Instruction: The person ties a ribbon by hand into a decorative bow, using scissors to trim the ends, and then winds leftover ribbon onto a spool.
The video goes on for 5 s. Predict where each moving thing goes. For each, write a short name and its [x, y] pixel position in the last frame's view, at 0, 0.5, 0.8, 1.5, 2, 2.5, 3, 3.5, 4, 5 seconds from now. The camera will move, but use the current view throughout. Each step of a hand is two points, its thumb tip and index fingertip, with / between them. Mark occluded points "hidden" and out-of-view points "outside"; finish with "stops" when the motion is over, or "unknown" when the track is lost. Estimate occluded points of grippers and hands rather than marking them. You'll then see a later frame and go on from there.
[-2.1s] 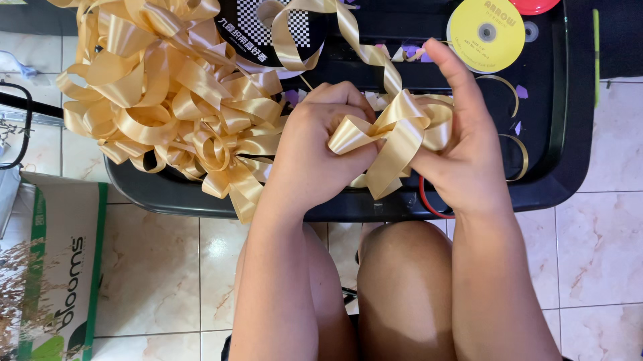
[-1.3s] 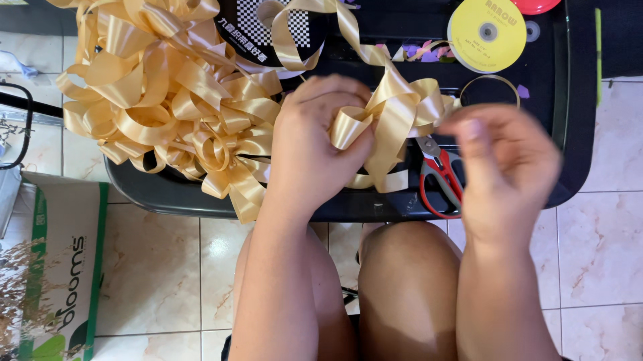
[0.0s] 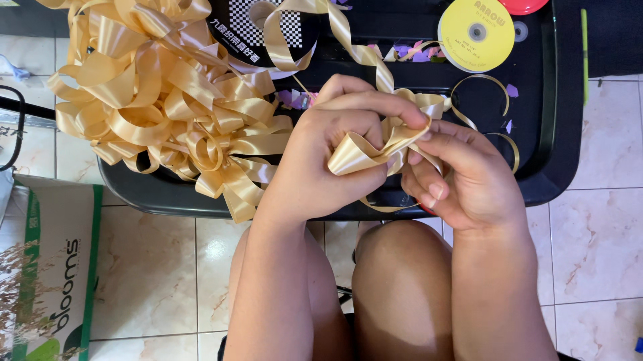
gold satin ribbon bow: [387, 148] [387, 145] [384, 142] [373, 140] [364, 133] [361, 140] [364, 132] [367, 120] [384, 136] [389, 139]
left hand: [398, 157]/[368, 169] [393, 156]/[366, 156] [396, 153]/[363, 158] [376, 149]/[352, 152] [364, 137]/[354, 137] [363, 151]/[351, 140] [362, 138]/[357, 134] [371, 125]/[361, 120] [374, 147]/[381, 132] [374, 151]/[382, 138]
right hand: [418, 134]/[412, 155] [429, 115]/[428, 121] [426, 117]/[437, 114] [401, 208]/[390, 147] [391, 188]/[374, 138] [385, 197]/[369, 142] [390, 188]/[403, 143] [378, 185]/[374, 125] [419, 122]/[436, 72] [405, 131]/[438, 53]

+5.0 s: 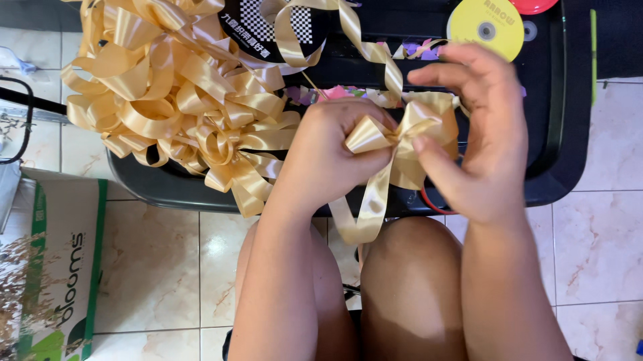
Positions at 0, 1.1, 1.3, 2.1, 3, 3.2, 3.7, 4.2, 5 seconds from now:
gold satin ribbon bow: [398, 137] [375, 100] [359, 87] [372, 104] [394, 104] [399, 104] [397, 101] [363, 82] [382, 100]
left hand: [383, 149]/[392, 136] [373, 100]/[365, 104] [359, 90]/[347, 98] [371, 104]/[356, 104] [396, 104]/[383, 105] [399, 108]/[386, 109] [392, 105]/[383, 106] [358, 86]/[353, 91] [375, 106]/[375, 102]
right hand: [416, 130]/[451, 52] [381, 145]/[410, 132] [381, 155]/[384, 160] [404, 131]/[378, 133] [400, 138]/[397, 116] [401, 124]/[404, 107] [404, 135]/[408, 128] [429, 176]/[423, 173] [382, 107]/[404, 97]

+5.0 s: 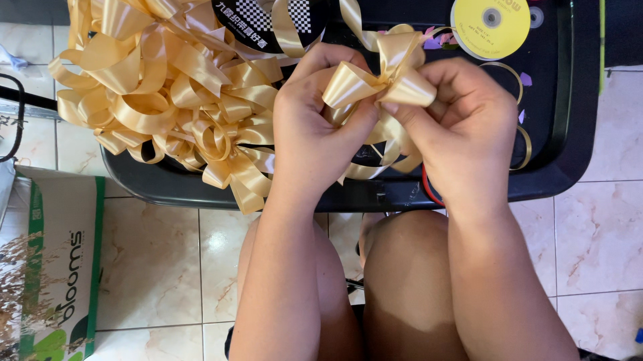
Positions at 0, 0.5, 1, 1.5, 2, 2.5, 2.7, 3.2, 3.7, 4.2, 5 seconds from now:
gold satin ribbon bow: [382, 88] [380, 93] [382, 95] [394, 95] [408, 157] [396, 168] [393, 168] [396, 167] [392, 164] [390, 165] [405, 123]
left hand: [375, 95]/[375, 91] [375, 102]/[372, 91] [383, 107]/[377, 106] [357, 123]/[383, 93] [387, 157]/[385, 154] [385, 165]/[376, 167] [384, 165]/[377, 166] [384, 160]/[367, 158] [377, 160]/[380, 158] [376, 157]/[372, 156] [360, 84]/[346, 108]
right hand: [383, 96]/[405, 86] [396, 99]/[401, 115] [396, 100]/[394, 109] [373, 141]/[391, 127] [432, 137]/[425, 125] [396, 177]/[389, 158] [407, 172]/[398, 159] [394, 162]/[405, 150] [380, 179]/[395, 146] [394, 159]/[394, 143] [413, 135]/[405, 114]

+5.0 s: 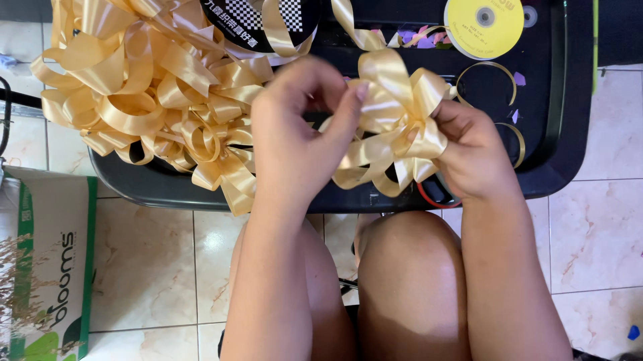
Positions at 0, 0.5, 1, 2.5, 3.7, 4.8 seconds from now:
gold satin ribbon bow: [402, 122] [415, 109] [418, 108] [413, 91] [403, 104] [420, 142]
left hand: [356, 84]/[342, 108] [416, 121]/[400, 133] [421, 123]/[414, 131] [399, 116]/[377, 142] [413, 126]/[397, 140] [414, 165]/[413, 157]
right hand: [410, 135]/[401, 114] [427, 124]/[421, 94] [424, 129]/[428, 100] [424, 102]/[430, 120] [430, 111]/[435, 111] [496, 138]/[447, 113]

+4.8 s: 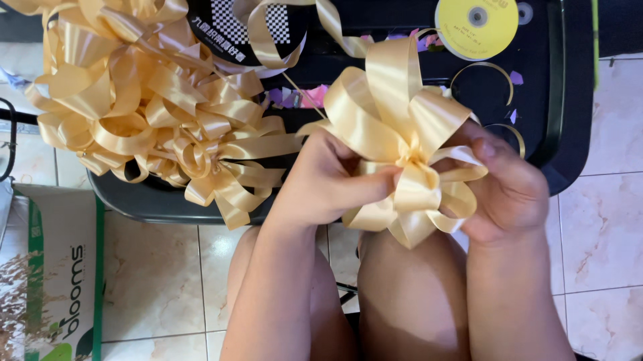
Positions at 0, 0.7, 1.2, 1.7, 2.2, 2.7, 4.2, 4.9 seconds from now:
gold satin ribbon bow: [404, 152] [421, 151] [394, 121] [382, 128] [381, 134] [374, 127] [390, 117] [381, 107]
thin gold ribbon strip: [487, 100] [489, 100] [490, 92] [467, 143] [441, 148] [436, 151] [416, 142] [411, 132]
left hand: [398, 177]/[397, 169] [421, 170]/[427, 160] [405, 128]/[413, 121] [392, 143]/[364, 160] [382, 155]/[325, 163] [380, 143]/[345, 159] [403, 134]/[404, 117] [399, 130]/[400, 115]
right hand: [481, 147]/[432, 121] [471, 111]/[478, 99] [464, 112]/[482, 99] [469, 129]/[437, 122] [448, 153]/[451, 136] [434, 145]/[434, 145] [428, 145]/[389, 140] [396, 152]/[428, 128]

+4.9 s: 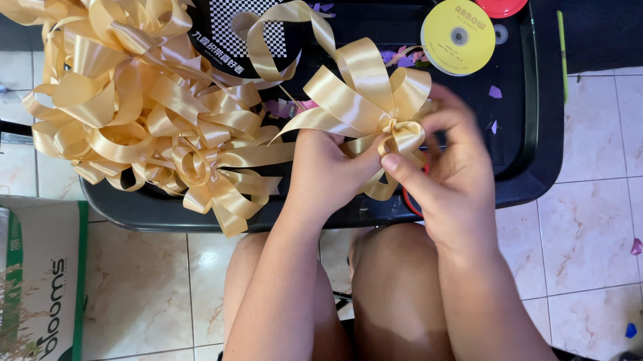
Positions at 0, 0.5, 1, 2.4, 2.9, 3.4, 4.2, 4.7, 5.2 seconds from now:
gold satin ribbon bow: [374, 115] [373, 119] [366, 113] [403, 134] [384, 130] [341, 128] [329, 119] stops
thin gold ribbon strip: [407, 135] [448, 133] [357, 127] [354, 181] [348, 145] [399, 116] [384, 134] [409, 108] [412, 117]
left hand: [390, 137]/[391, 123] [383, 139]/[391, 136] [379, 152]/[391, 147] [405, 162]/[411, 154] [384, 154]/[383, 140] [345, 152]/[354, 126] [334, 136]/[341, 115] [333, 129]/[330, 100] [339, 123]/[339, 106]
right hand: [389, 157]/[418, 135] [494, 146]/[497, 144] [377, 137]/[375, 145] [401, 127]/[403, 96] [412, 125]/[400, 109] [430, 109]/[442, 108] [379, 141]/[371, 141] [442, 101]/[425, 115] [409, 123]/[400, 88]

